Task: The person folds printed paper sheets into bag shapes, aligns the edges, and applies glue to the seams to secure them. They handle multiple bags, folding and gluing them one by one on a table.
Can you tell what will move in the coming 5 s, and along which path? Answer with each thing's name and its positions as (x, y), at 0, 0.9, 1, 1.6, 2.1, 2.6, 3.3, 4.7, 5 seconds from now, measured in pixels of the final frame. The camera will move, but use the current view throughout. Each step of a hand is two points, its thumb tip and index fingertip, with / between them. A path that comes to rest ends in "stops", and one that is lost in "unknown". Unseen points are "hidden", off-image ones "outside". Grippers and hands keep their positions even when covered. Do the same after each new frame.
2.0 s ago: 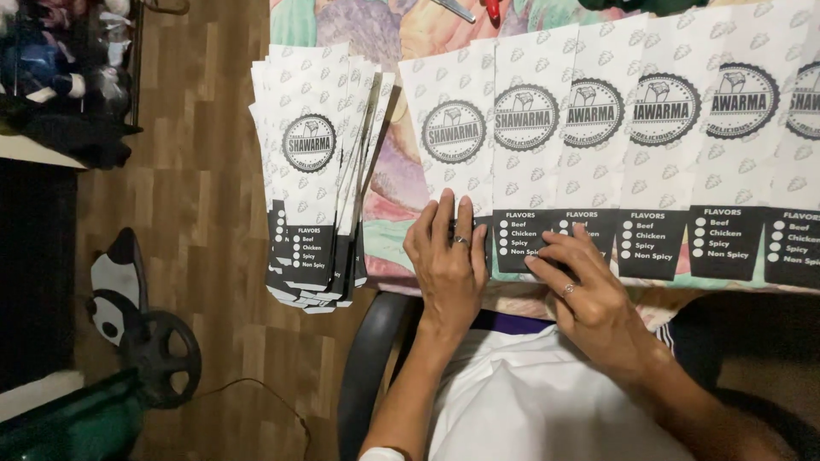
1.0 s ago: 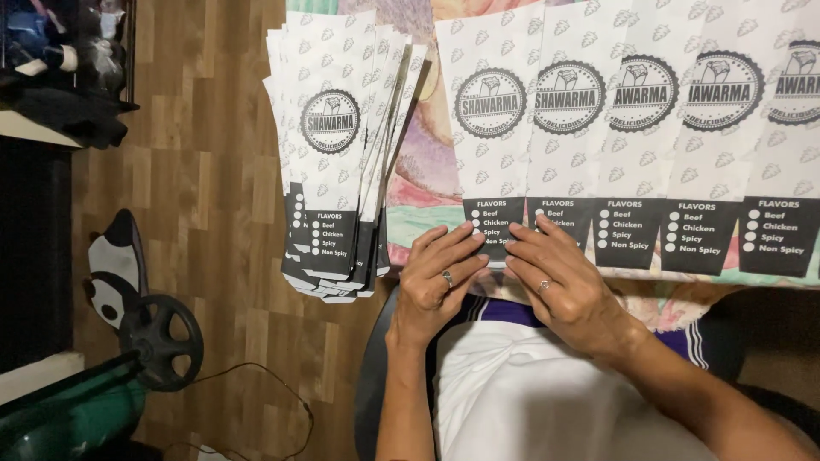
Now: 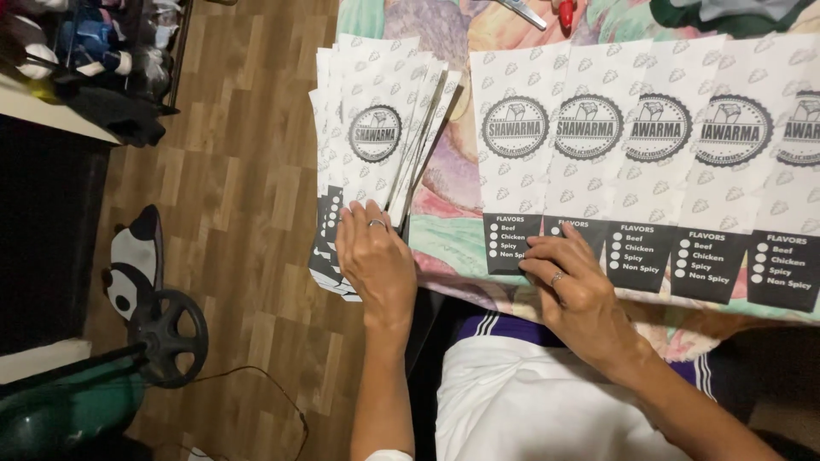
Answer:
printed shawarma paper bag: (373, 156) (509, 166) (494, 161) (459, 160) (457, 160) (456, 160) (464, 156) (456, 162) (456, 162)
left hand: (385, 220)/(373, 207) (465, 247)/(489, 215) (469, 246)/(482, 215) (473, 233)/(463, 203) (454, 274)/(449, 267) (449, 267)/(448, 265) (445, 261)/(453, 251) (767, 282)/(772, 283) (674, 240)/(668, 248)
right hand: (534, 268)/(521, 268) (528, 272)/(515, 265) (531, 271)/(508, 261) (538, 279)/(507, 262) (463, 279)/(466, 272) (461, 268)/(470, 270) (488, 261)/(476, 265) outside (719, 66)/(719, 61)

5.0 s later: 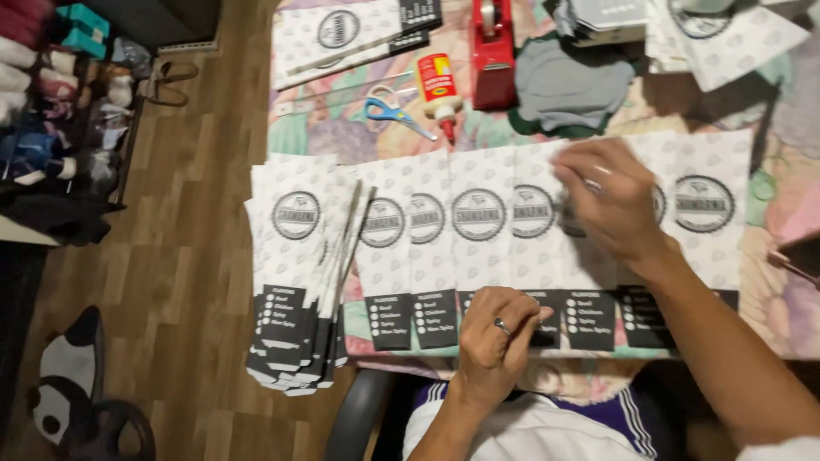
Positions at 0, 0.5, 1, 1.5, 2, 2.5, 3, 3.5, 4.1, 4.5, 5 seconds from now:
yellow glue bottle with red nozzle: (439, 87) (421, 75) (738, 185) outside (801, 367) (790, 374) outside (819, 385) outside (815, 377) (818, 370)
left hand: (543, 306)/(539, 313) (299, 320)/(323, 324) (587, 314)/(567, 279) (702, 337)/(704, 322) (700, 352)/(707, 317) (687, 354)/(700, 316) (714, 338)/(705, 318) (684, 325)/(704, 319) (688, 343)/(697, 315) (676, 336)/(700, 313) (662, 342)/(646, 317)
right hand: (555, 166)/(555, 163) (424, 105)/(444, 45) (677, 219)/(720, 173) outside (760, 375)/(804, 368) (755, 380)/(802, 382) outside (786, 390)/outside (801, 385)/outside (790, 384)/outside (789, 376)/outside

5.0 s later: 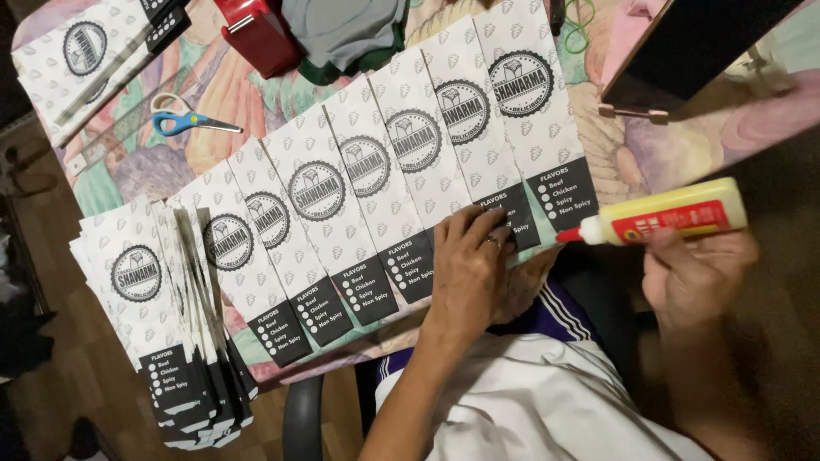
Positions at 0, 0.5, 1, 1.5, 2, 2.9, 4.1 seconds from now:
yellow glue bottle with red nozzle: (666, 215) (588, 238) (636, 230) (596, 236) (587, 236) (546, 253) (561, 252)
left hand: (528, 248)/(508, 230) (523, 263)/(513, 224) (515, 243)/(512, 229) (515, 258)/(507, 225) (519, 258)/(509, 226) (468, 285)/(457, 254) (465, 272)/(454, 253)
right hand: (653, 228)/(679, 206) (567, 252)/(587, 236) (623, 242)/(658, 229) (582, 247)/(613, 229) (576, 248)/(602, 226) (531, 268)/(549, 248) (546, 266)/(571, 241)

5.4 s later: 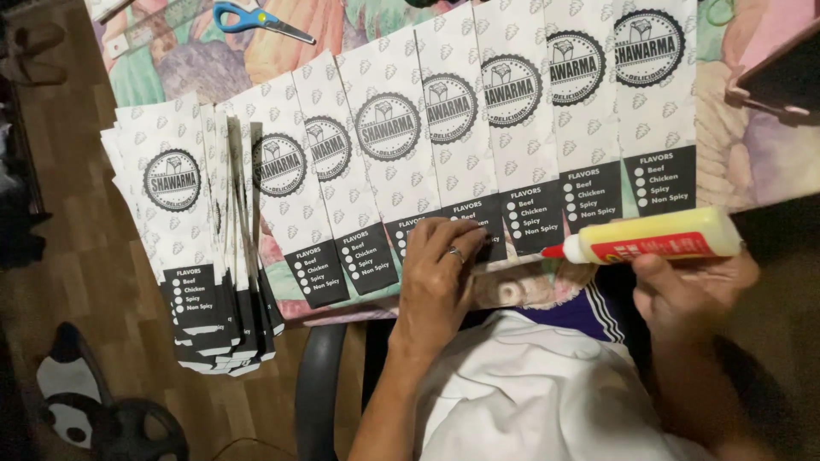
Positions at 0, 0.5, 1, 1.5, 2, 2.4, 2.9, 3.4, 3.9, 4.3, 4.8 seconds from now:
yellow glue bottle with red nozzle: (651, 239) (548, 248) (571, 243) (603, 243) (580, 245) (535, 252) (590, 240) (480, 257) (507, 247) (538, 239) (474, 262)
left hand: (478, 248)/(482, 226) (481, 271)/(476, 238) (483, 270)/(476, 239) (481, 254)/(476, 241) (467, 264)/(477, 239) (460, 266)/(476, 237) (411, 256)/(414, 242) (420, 288)/(415, 251) (425, 284)/(415, 252) (425, 275)/(414, 256) (397, 282)/(411, 253)
right hand: (637, 248)/(672, 224) (530, 264)/(552, 239) (555, 259)/(583, 243) (580, 257)/(591, 242) (559, 261)/(589, 239) (514, 267)/(518, 243) (576, 257)/(599, 230) (460, 278)/(462, 253) (491, 271)/(513, 240) (525, 254)/(554, 237) (453, 285)/(452, 256)

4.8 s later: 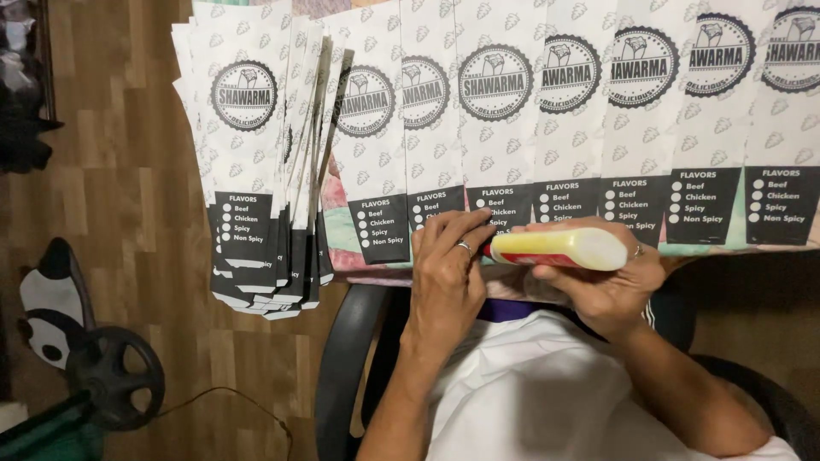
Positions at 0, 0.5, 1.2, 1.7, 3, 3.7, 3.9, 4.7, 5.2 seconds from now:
yellow glue bottle with red nozzle: (557, 247) (564, 245) (569, 237) (483, 238) (492, 237) (521, 225) (570, 222) (490, 222) (486, 221)
left hand: (466, 254)/(492, 225) (466, 253)/(494, 223) (436, 245)/(430, 229) (424, 266)/(428, 228) (407, 256)/(428, 232) (406, 253)/(426, 229) (403, 263)/(431, 235) (369, 265)/(360, 239) (382, 271)/(363, 238)
right hand: (530, 267)/(532, 237) (539, 263)/(549, 239) (553, 256)/(576, 232) (464, 262)/(473, 235) (471, 258)/(486, 232) (512, 242)/(542, 216) (563, 237)/(587, 207) (479, 243)/(512, 222) (476, 239)/(503, 213)

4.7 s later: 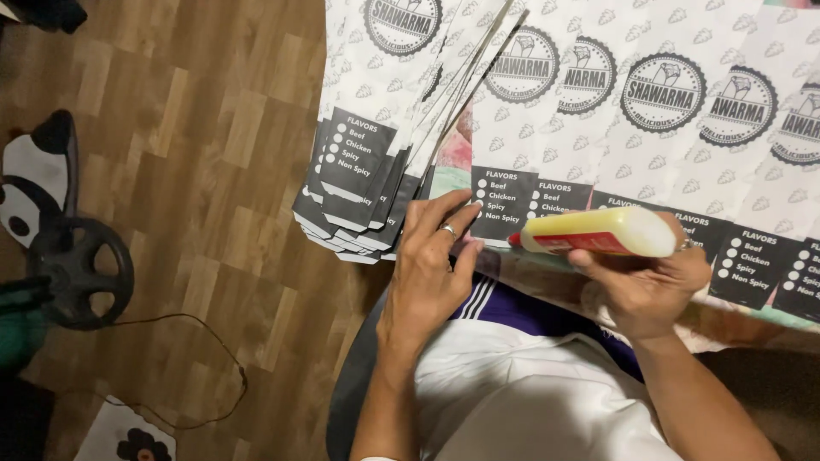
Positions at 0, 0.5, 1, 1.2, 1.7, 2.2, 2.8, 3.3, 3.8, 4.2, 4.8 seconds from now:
yellow glue bottle with red nozzle: (596, 233) (596, 230) (580, 228) (618, 232) (553, 224) (548, 218) outside outside outside stops
left hand: (477, 236)/(477, 206) (480, 247)/(477, 207) (490, 238)/(477, 208) (492, 232)/(478, 207) (459, 224)/(477, 206) (456, 226)/(479, 208) (583, 195)/(584, 179) outside outside outside outside
right hand: (576, 250)/(616, 239) (578, 245)/(613, 228) (564, 243)/(595, 226) (605, 245)/(641, 228) (533, 242)/(567, 228) (534, 237)/(568, 211) outside outside outside outside outside

